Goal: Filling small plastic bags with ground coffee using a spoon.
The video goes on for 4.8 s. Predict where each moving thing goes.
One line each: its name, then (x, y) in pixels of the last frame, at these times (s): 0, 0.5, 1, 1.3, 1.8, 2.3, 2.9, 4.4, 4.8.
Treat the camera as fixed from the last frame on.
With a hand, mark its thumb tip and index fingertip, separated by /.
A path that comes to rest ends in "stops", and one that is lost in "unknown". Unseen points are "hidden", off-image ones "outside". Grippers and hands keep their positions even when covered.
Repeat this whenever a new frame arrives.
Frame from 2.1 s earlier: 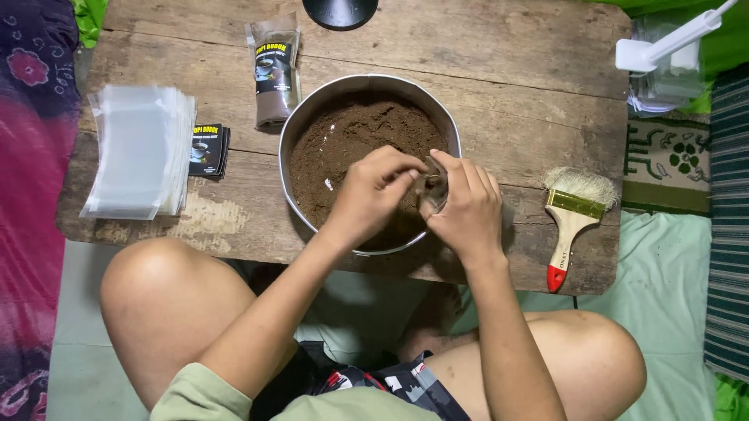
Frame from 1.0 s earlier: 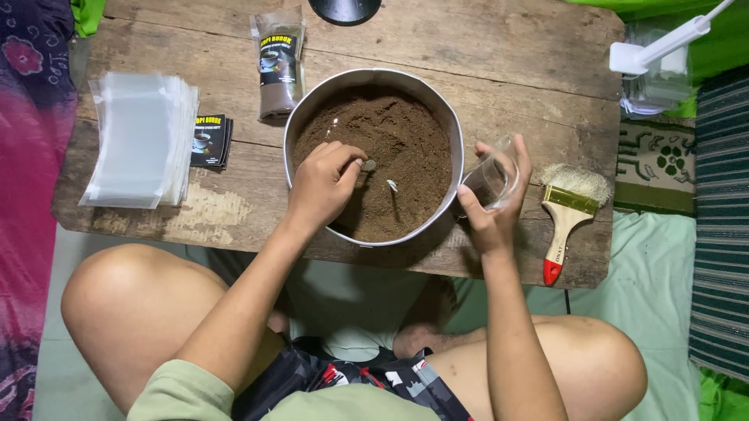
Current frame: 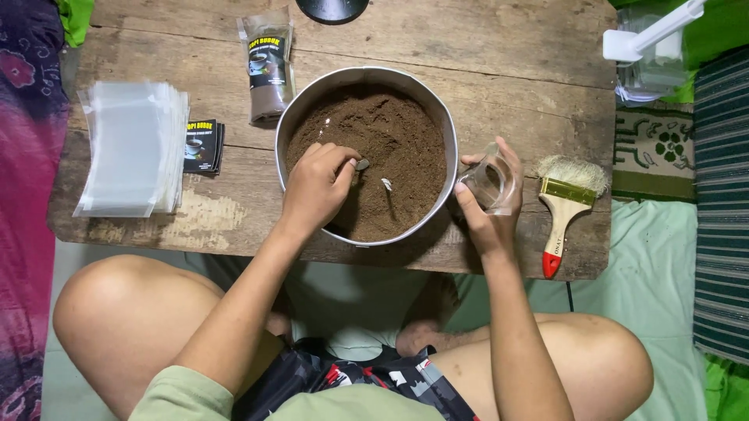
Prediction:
small metal spoon: (387, 187) (387, 187) (387, 187) (387, 187) (385, 181) (383, 175) (377, 154) (385, 180) (388, 189)
left hand: (351, 165)/(358, 162) (354, 167)/(358, 161) (357, 175)/(359, 166) (353, 178)/(356, 169) (355, 198)/(357, 194) (348, 178)/(354, 167) (336, 147)/(341, 136) (348, 169)/(360, 170) (344, 164)/(357, 164)
right hand: (456, 182)/(500, 139) (466, 180)/(517, 138) (455, 194)/(528, 140) (466, 231)/(503, 214) (378, 205)/(371, 178) (384, 179)/(381, 173) (384, 155)/(378, 152) (399, 180)/(394, 180) (388, 190)/(396, 156)

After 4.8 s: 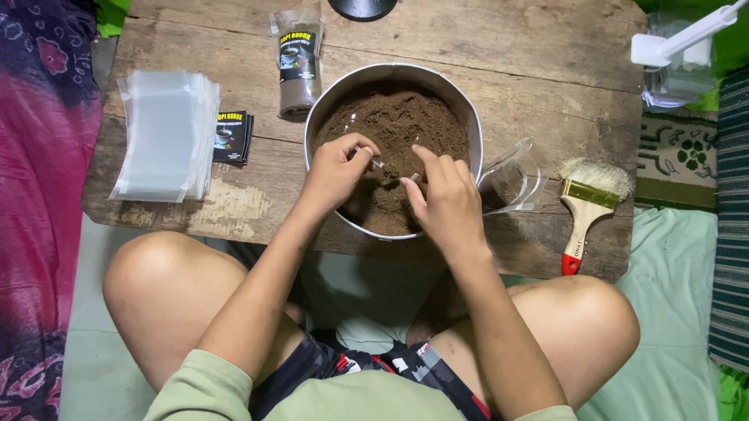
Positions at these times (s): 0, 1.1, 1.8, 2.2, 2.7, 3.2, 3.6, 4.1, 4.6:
clear plastic bag partly filled with coffee: (509, 182) (458, 181) (503, 182) (505, 179) (498, 183) (503, 182) (503, 184) (508, 187) (505, 181)
small metal spoon: (372, 160) (449, 168) (388, 154) (386, 165) (382, 167) (384, 167) (385, 167) (383, 169) (393, 159)
left hand: (365, 155)/(378, 155) (442, 168)/(454, 162) (379, 149)/(390, 150) (378, 160)/(386, 158) (377, 161)/(383, 160) (380, 162)/(384, 159) (380, 161)/(386, 158) (379, 163)/(385, 160) (384, 169)/(389, 160)
right hand: (407, 181)/(417, 148) (439, 173)/(463, 136) (472, 179)/(523, 142) (472, 182)/(525, 140) (473, 183)/(512, 145) (473, 181)/(510, 147) (474, 182)/(511, 146) (478, 186)/(517, 144) (468, 200)/(536, 141)

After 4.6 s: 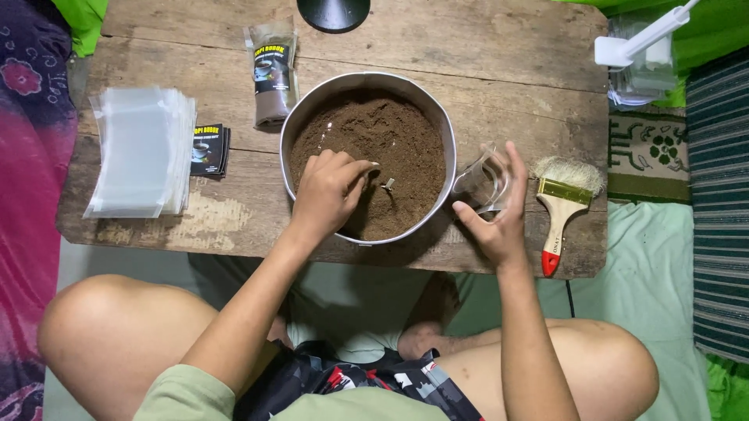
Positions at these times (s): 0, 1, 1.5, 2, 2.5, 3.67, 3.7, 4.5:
small metal spoon: (373, 167) hidden hidden hidden (344, 182) hidden hidden (362, 179)
small metal spoon: (389, 185) (376, 179) (383, 156) (377, 192) (374, 204) (375, 190) (374, 184) (384, 179)
left hand: (365, 177)/(369, 168) (362, 182)/(359, 182) (350, 159)/(354, 155) (349, 196)/(350, 191) (340, 196)/(344, 193) (356, 195)/(360, 190) (357, 193)/(361, 187) (358, 174)/(361, 181)
right hand: (448, 203)/(508, 144) (380, 182)/(374, 175) (389, 158)/(380, 153) (387, 198)/(381, 193) (382, 210)/(374, 205) (382, 185)/(376, 181) (381, 181)/(375, 177) (393, 182)/(389, 178)

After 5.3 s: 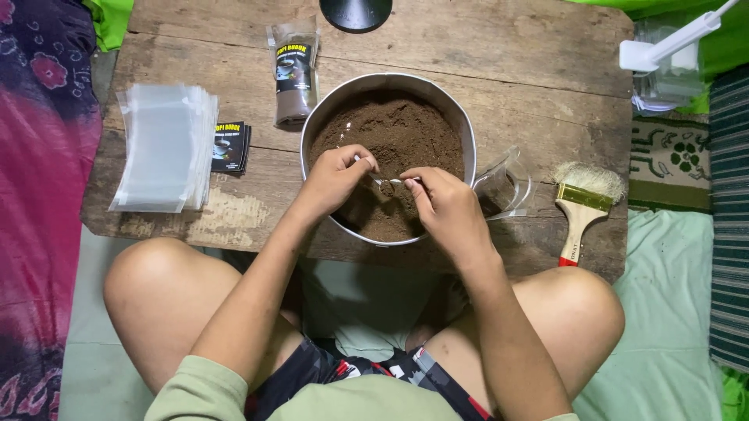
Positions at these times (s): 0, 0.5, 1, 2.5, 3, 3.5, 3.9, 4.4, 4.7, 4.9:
clear plastic bag partly filled with coffee: (501, 188) (501, 188) (501, 188) (497, 190) (494, 186) (460, 192) (447, 195) stops
small metal spoon: (371, 174) (367, 160) (365, 150) (375, 168) (370, 189) (383, 183) (376, 179) (367, 173) stops
left hand: (369, 166)/(376, 169) (363, 153)/(372, 158) (359, 140)/(370, 146) (371, 160)/(379, 164) (364, 194)/(365, 187) (383, 190)/(380, 192) (367, 169)/(378, 174) (355, 160)/(366, 164) (352, 155)/(362, 156) (355, 156)/(363, 156)
right hand: (410, 184)/(403, 180) (411, 186)/(408, 179) (514, 228)/(547, 208) (465, 202)/(520, 149) (461, 192)/(513, 141) (437, 206)/(461, 155) (433, 208)/(445, 159) stops

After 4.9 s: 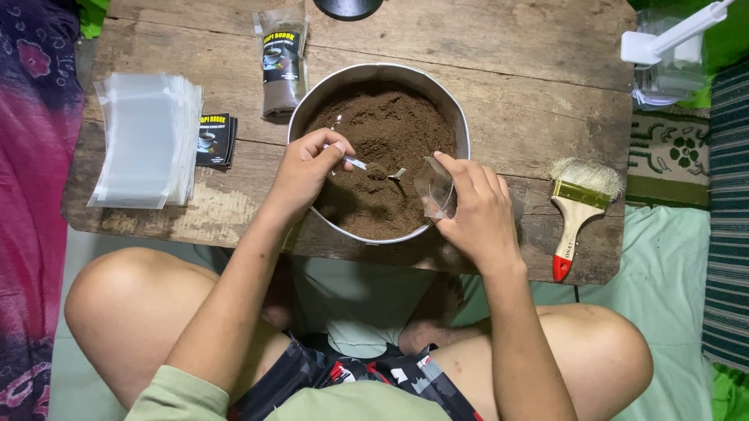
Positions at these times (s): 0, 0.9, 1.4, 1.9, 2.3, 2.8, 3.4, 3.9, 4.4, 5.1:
clear plastic bag partly filled with coffee: (437, 189) (437, 189) (472, 182) (495, 189) (492, 182) (438, 197) (426, 196) (484, 185) (508, 183) (492, 180)
small metal spoon: (353, 161) (419, 180) (378, 147) (347, 149) (363, 181) (381, 188) (400, 169) (396, 140) (346, 148) (363, 179)
left hand: (342, 148)/(351, 149) (411, 178)/(421, 176) (353, 134)/(370, 133) (339, 145)/(345, 144) (357, 176)/(358, 180) (375, 181)/(380, 185) (388, 155)/(403, 161) (369, 135)/(386, 131) (334, 147)/(343, 144) (360, 198)/(359, 194)
right hand: (424, 201)/(436, 155) (430, 203)/(436, 154) (445, 186)/(472, 144) (468, 184)/(516, 150) (466, 185)/(520, 140) (411, 200)/(426, 151) (406, 205)/(418, 157) (453, 188)/(488, 141) (481, 177)/(546, 131) (484, 217)/(563, 137)

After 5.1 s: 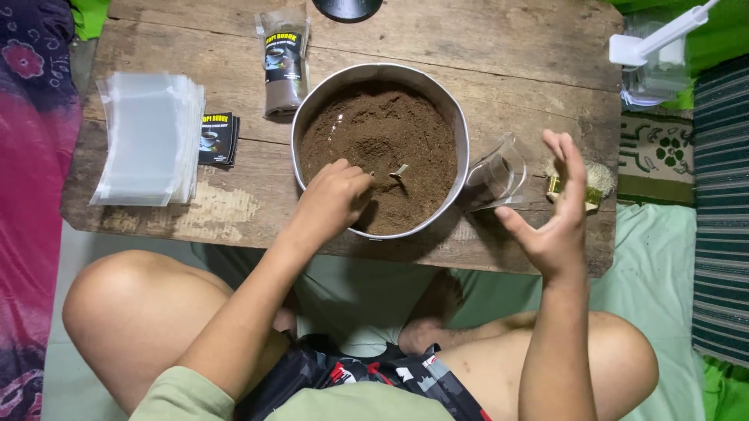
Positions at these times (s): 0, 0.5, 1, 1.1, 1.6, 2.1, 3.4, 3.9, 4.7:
small metal spoon: (371, 175) (373, 167) (374, 160) (375, 163) (371, 178) (359, 159) (354, 151) (353, 163) (441, 134)
small metal spoon: (399, 172) (399, 172) (397, 142) (397, 152) (398, 180) (391, 178) (390, 164) (405, 167) (405, 167)
left hand: (367, 194)/(367, 191) (348, 152)/(359, 144) (369, 168)/(376, 164) (369, 167)/(374, 162) (368, 178)/(374, 177) (353, 146)/(363, 152) (346, 139)/(355, 146) (342, 149)/(352, 155) (427, 113)/(438, 120)
right hand: (490, 210)/(566, 134) (401, 192)/(412, 138) (408, 153)/(397, 142) (412, 159)/(398, 145) (406, 186)/(401, 159) (399, 179)/(394, 177) (402, 163)/(398, 165) (410, 187)/(429, 134) (454, 174)/(489, 135)

